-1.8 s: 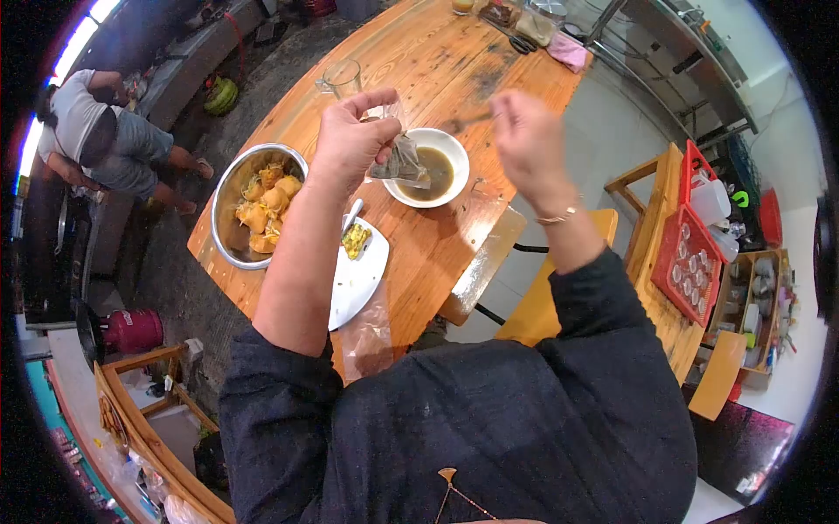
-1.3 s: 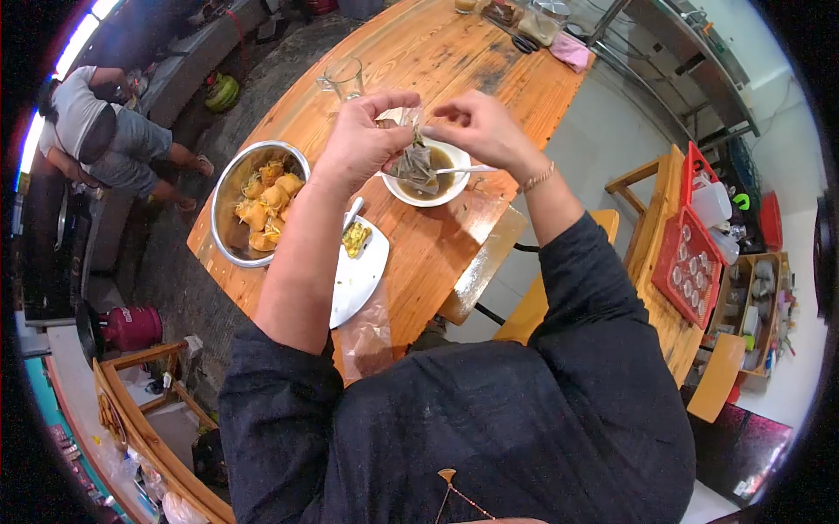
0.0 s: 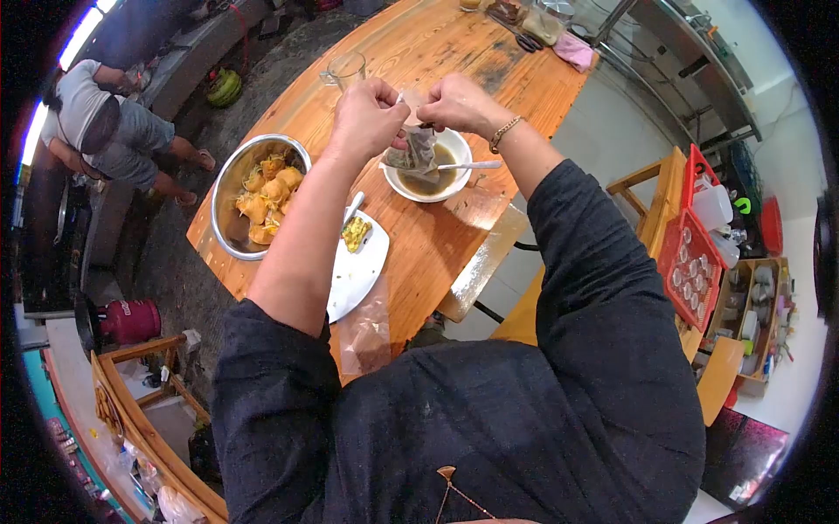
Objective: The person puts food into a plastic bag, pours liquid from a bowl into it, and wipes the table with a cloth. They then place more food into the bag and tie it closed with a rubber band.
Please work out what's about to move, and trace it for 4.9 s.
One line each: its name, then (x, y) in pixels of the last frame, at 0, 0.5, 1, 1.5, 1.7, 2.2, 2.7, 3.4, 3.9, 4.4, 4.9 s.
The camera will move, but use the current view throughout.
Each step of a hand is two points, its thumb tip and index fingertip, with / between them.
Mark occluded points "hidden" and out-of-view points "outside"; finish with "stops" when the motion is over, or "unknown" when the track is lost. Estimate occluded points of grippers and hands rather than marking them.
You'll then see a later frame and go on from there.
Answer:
clear plastic bag of greens: (412, 144) (410, 144) (419, 144) (427, 145) (427, 144) (420, 148) (405, 156) (417, 163) (361, 234) (337, 287) (326, 289)
metal fork: (468, 165) (468, 165) (468, 165) (468, 165) (468, 165) (468, 165) (468, 165) (468, 165) (468, 165) (468, 165) (438, 168)
left hand: (401, 107)/(396, 108) (407, 99)/(401, 102) (410, 112)/(406, 111) (423, 113)/(418, 111) (416, 117)/(410, 111) (397, 114)/(393, 113) (402, 104)/(398, 104) (363, 125)/(364, 110) (332, 182)/(337, 172) (304, 290)/(323, 271) (312, 298)/(316, 284)
right hand: (416, 113)/(437, 122) (423, 115)/(427, 126) (432, 109)/(445, 117) (430, 111)/(449, 92) (433, 105)/(452, 98) (444, 87)/(457, 85) (435, 105)/(445, 113) (431, 99)/(430, 99) (378, 165)/(371, 165) (342, 244)/(340, 238) (456, 166)/(460, 161)

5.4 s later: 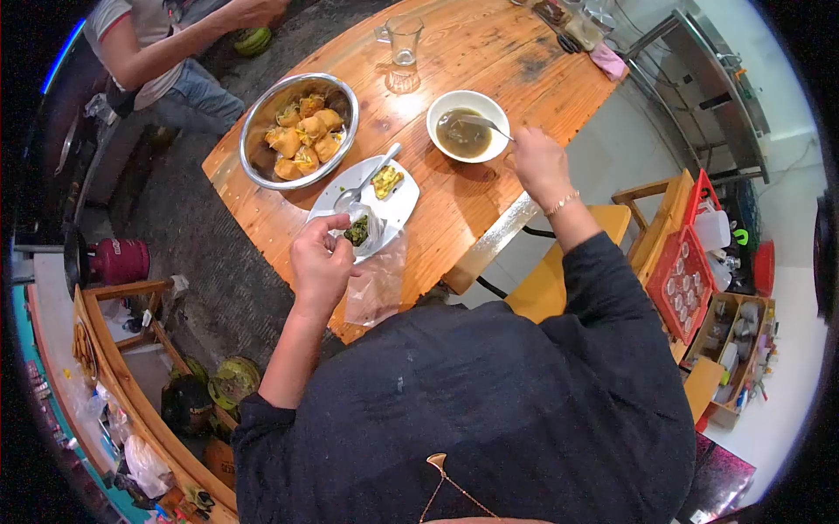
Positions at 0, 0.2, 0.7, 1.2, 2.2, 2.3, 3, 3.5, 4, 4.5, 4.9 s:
clear plastic bag of greens: (358, 231) (356, 233) (359, 250) (348, 241) (354, 233) (355, 234) (348, 242) (346, 240) (340, 236) stops
white bowl: (468, 126) (468, 126) (468, 126) (468, 126) (431, 160) (421, 164) (403, 184) (397, 186) (389, 189) (378, 192) (367, 193)
metal fork: (492, 126) (495, 148) (365, 189) (353, 186) stops
left hand: (344, 240)/(349, 223) (339, 245)/(344, 227) (342, 262)/(350, 249) (335, 249)/(342, 232) (346, 246)/(351, 217) (346, 245)/(349, 215) (342, 245)/(346, 218) (343, 244)/(346, 219) (344, 244)/(347, 224) (344, 244)/(345, 223) (339, 245)/(340, 220)
right hand: (518, 149)/(517, 144) (523, 171)/(522, 165) (397, 179)/(393, 180) (480, 123)/(500, 111) (474, 167)/(461, 164) (465, 168)/(452, 167) (449, 178)/(432, 181) (439, 177)/(428, 179) (431, 178)/(419, 177) (420, 179)/(413, 178) (408, 178)/(411, 182)

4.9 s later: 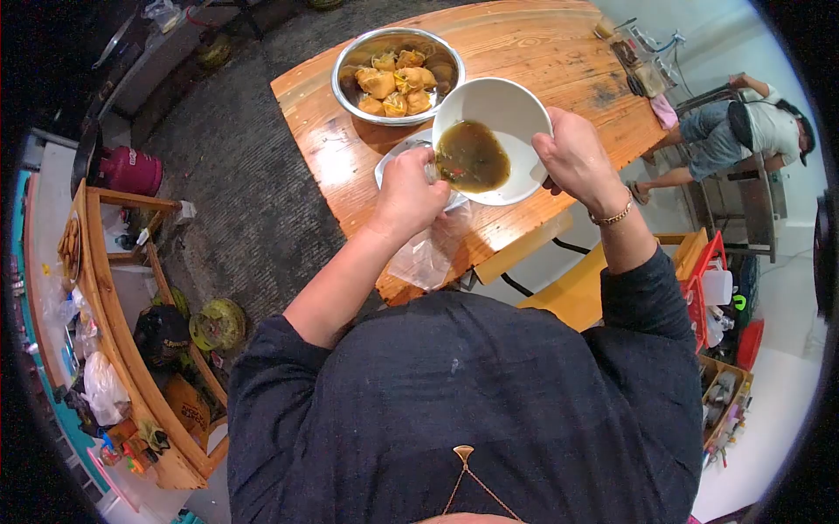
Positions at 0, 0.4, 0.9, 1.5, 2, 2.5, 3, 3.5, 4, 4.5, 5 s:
clear plastic bag of greens: (434, 177) (432, 173) (436, 169) (439, 173) (439, 188) (446, 190) (449, 188) (443, 189) (437, 188) (442, 186) (446, 185)
white bowl: (492, 141) (487, 136) (482, 129) (469, 126) (544, 134) (558, 147) (545, 137) (552, 128) stops
left hand: (439, 183)/(442, 162) (438, 180)/(439, 156) (441, 174)/(442, 150) (441, 174)/(436, 155) (429, 174)/(427, 169) (436, 190)/(434, 166) (440, 182)/(440, 166) (431, 172)/(436, 167) (430, 167)/(429, 163) (428, 184)/(429, 164) (424, 185)/(441, 179)
right hand: (543, 138)/(536, 144) (533, 128)/(540, 130) (533, 127)/(537, 116) (517, 132)/(525, 81) (586, 147)/(570, 141) (574, 174)/(567, 170) (560, 161)/(562, 157) (460, 195)/(450, 172) (454, 207)/(456, 196) (468, 203)/(469, 196) (498, 157)/(497, 147)

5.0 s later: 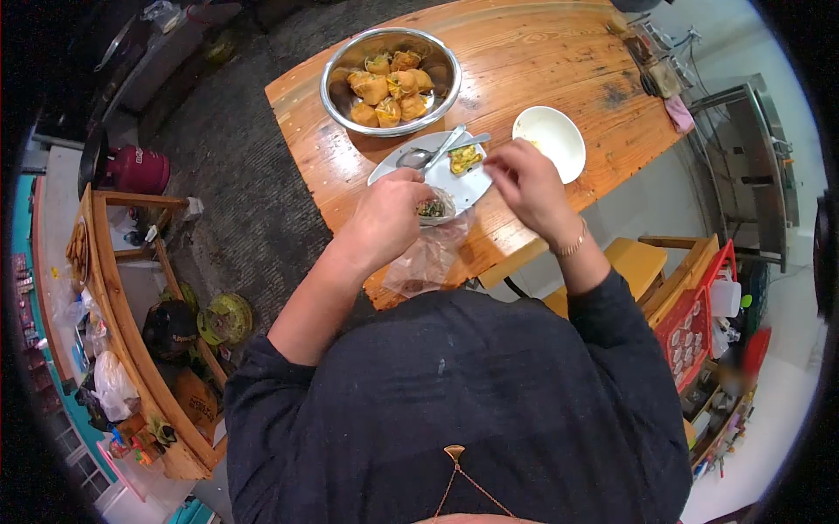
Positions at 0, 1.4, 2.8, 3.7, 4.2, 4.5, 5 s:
clear plastic bag of greens: (433, 207) (437, 197) (425, 199) (437, 185) (428, 145) (444, 143) (406, 164)
yellow piece of stuffed fried tofu: (464, 159) (475, 171) (426, 193) (438, 180) hidden hidden hidden
left hand: (409, 207)/(428, 199) (416, 195)/(429, 184) (419, 188)/(422, 177) (425, 178)/(423, 129) (467, 133)/(467, 101) (428, 88)/(454, 97) (402, 98)/(425, 135)
right hand: (489, 175)/(490, 164) (482, 170)/(496, 171) (447, 202)/(456, 193) (439, 162)/(442, 167) (404, 93)/(404, 74) (399, 100)/(417, 88) (579, 158)/(575, 168)

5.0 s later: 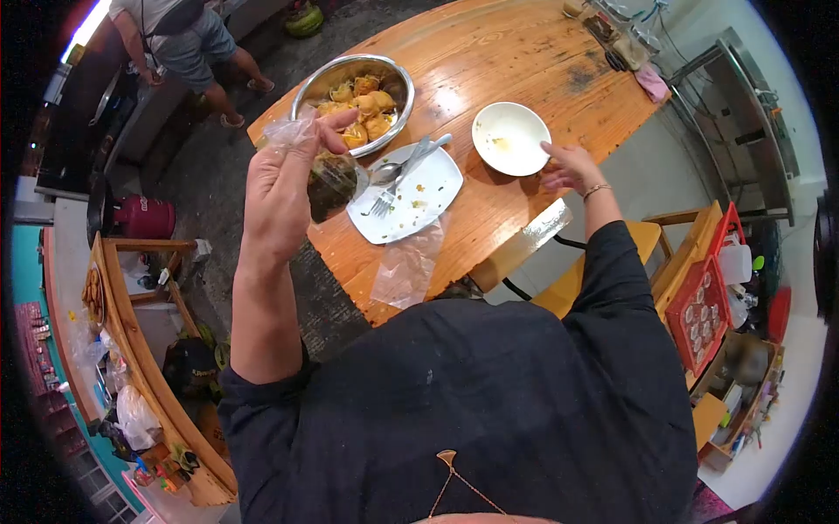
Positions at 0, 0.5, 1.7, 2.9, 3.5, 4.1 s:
clear plastic bag of greens: (328, 177) (334, 176) (346, 197) (335, 218) (291, 255) (324, 302)
white bowl: (511, 139) (494, 155) (396, 187) stops
left hand: (313, 125)/(341, 150) (319, 135)/(352, 155) (313, 156)/(344, 174) (293, 178)/(326, 188) (256, 222)/(288, 227) (277, 277)/(311, 273)
right hand: (542, 144)/(544, 156) (524, 160)/(516, 156) (558, 172)/(565, 171) (503, 187)/(507, 179) (508, 213)/(507, 214) (429, 225)/(427, 196)

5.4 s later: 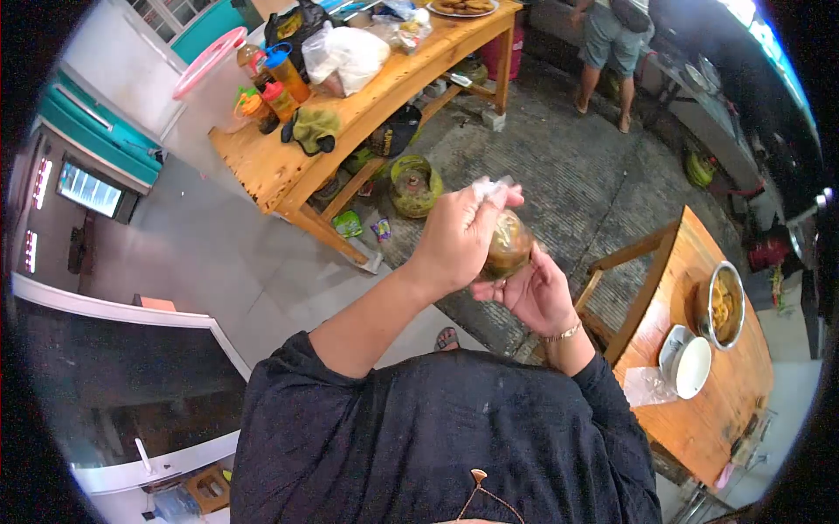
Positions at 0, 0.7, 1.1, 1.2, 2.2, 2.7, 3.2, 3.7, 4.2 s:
clear plastic bag of greens: (503, 244) (407, 223) (383, 223) (361, 221) (242, 198) (235, 191) (231, 192) (217, 201) (204, 186)
green cloth with black trim: (312, 128) (312, 128) (312, 128) (312, 128) (312, 128) (299, 126) (288, 138) (340, 100) (210, 177)
left hand: (498, 189)/(512, 202) (369, 190)/(377, 203) (349, 207)/(350, 208) (329, 208)/(330, 205) (222, 194)/(229, 196) (212, 189)/(219, 195) (205, 190)/(215, 195) (194, 202)/(203, 205) (193, 184)/(196, 183)
right hand: (534, 244)/(491, 237) (425, 257)/(421, 217) (408, 209)/(402, 232) (389, 207)/(383, 226) (287, 186)/(295, 193) (315, 129)/(307, 119) (292, 149)/(279, 135) (336, 93)/(333, 89) (186, 167)/(189, 177)

